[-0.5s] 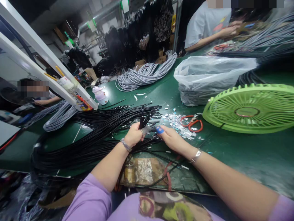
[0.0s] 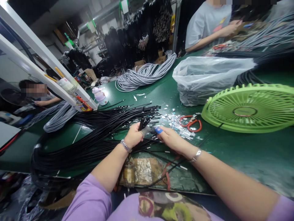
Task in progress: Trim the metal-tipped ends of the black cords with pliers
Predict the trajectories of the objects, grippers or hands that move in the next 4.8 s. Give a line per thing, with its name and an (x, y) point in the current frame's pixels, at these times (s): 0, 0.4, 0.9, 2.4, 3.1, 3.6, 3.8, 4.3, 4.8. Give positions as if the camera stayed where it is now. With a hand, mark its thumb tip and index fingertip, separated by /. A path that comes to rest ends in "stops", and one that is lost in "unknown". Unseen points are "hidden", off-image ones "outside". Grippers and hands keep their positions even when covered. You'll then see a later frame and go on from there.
small black pliers: (153, 130) (154, 132) (225, 105) (210, 42) (220, 5) (175, 113) (169, 118) (165, 123) (170, 118)
long red strap: (166, 172) (166, 172) (183, 151) (183, 136) (173, 129) (173, 153) (174, 151) (171, 152) (169, 152)
left hand: (155, 128)/(146, 131) (158, 135)/(148, 135) (155, 131)/(146, 132) (155, 133)/(150, 134) (152, 129)/(146, 131) (153, 129)/(148, 131) (152, 129)/(149, 130) (152, 130)/(149, 132) (157, 129)/(147, 132)
right hand: (154, 127)/(160, 136) (152, 130)/(158, 135) (196, 104)/(202, 112) (205, 45)/(205, 45) (212, 12)/(209, 32) (161, 115)/(168, 122) (158, 119)/(161, 122) (156, 125)/(160, 129) (156, 120)/(164, 125)

